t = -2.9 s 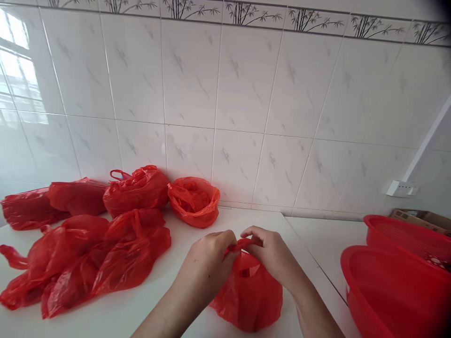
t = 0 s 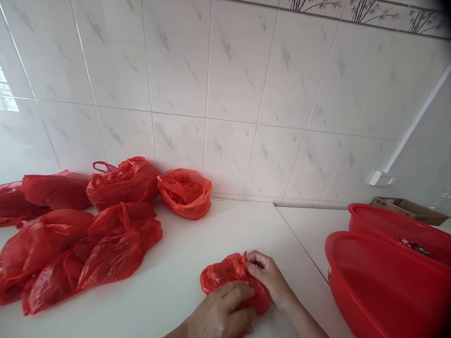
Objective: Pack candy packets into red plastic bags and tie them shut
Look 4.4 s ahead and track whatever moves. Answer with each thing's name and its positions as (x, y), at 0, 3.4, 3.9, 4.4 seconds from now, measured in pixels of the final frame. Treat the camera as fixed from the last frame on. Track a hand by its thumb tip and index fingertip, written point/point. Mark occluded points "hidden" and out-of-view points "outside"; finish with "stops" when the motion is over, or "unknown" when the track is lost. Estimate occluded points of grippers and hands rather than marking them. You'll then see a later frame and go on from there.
red plastic bag: (233, 280) outside outside outside
left hand: (254, 326)/(257, 318) (110, 253)/(117, 237) outside (89, 240)/(98, 216)

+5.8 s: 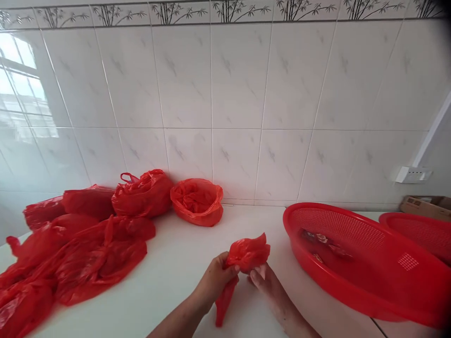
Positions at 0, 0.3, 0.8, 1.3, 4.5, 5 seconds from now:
red plastic bag: (247, 257) (248, 260) (227, 257) (245, 277) (232, 257) (231, 257)
bunch of dark red candy packets: (323, 241) (323, 241) (323, 241) (323, 241) (323, 241) (312, 249)
left hand: (242, 263)/(241, 267) (229, 256)/(230, 278) (212, 246)/(209, 259) (229, 259)/(225, 271) (212, 246)/(215, 249) (213, 246)/(216, 250)
right hand: (251, 266)/(242, 256) (267, 252)/(260, 256) (281, 248)/(285, 271) (260, 268)/(260, 253) unknown

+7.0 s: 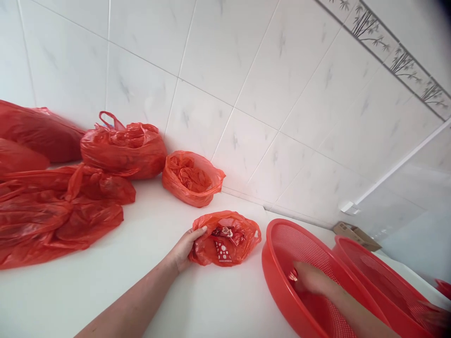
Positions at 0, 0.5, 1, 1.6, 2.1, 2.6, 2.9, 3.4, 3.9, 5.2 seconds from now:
red plastic bag: (225, 239) (222, 242) (220, 243) (246, 233) (226, 267) (207, 276) (234, 275) (253, 271) (248, 274) (237, 269)
dark red candy packet: hidden (240, 235) (231, 239) hidden hidden hidden hidden hidden hidden hidden
left hand: (209, 227)/(214, 231) (209, 228)/(215, 230) (205, 229)/(214, 228) (204, 207)/(199, 183) (210, 202)/(220, 191) (176, 172)/(172, 163) (207, 182)/(198, 168) (235, 224)/(247, 206) (235, 233)/(246, 231) (223, 238)/(225, 246)

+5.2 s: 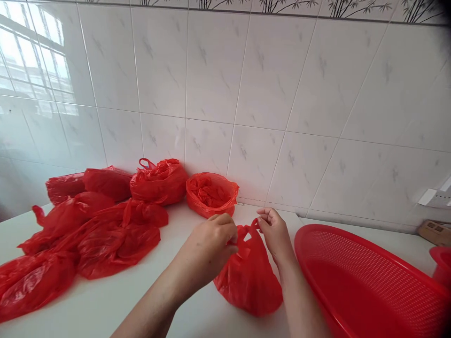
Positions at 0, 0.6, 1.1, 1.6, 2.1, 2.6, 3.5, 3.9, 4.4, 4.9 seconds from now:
red plastic bag: (248, 277) (245, 273) (245, 277) (241, 277) (248, 285) (242, 288) (186, 246) (107, 236) stops
left hand: (229, 245)/(228, 252) (231, 255)/(234, 236) (246, 308)/(248, 252) unknown
right hand: (258, 220)/(256, 215) (268, 226)/(261, 225) unknown

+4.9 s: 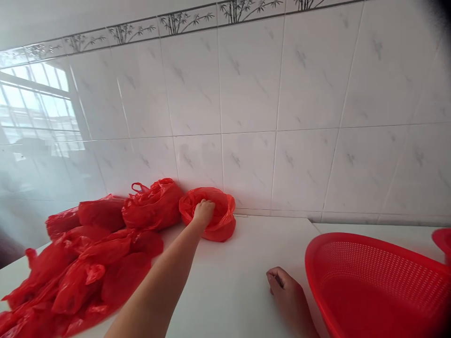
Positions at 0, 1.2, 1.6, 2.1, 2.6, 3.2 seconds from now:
red plastic bag: hidden (253, 250) (240, 278) (242, 266) (241, 273) (226, 282)
right hand: (269, 276)/(270, 286) (278, 269)/(269, 278) (266, 284)/(264, 287) (285, 279)/(284, 279) (243, 311)/(242, 289) (255, 312)/(257, 326)

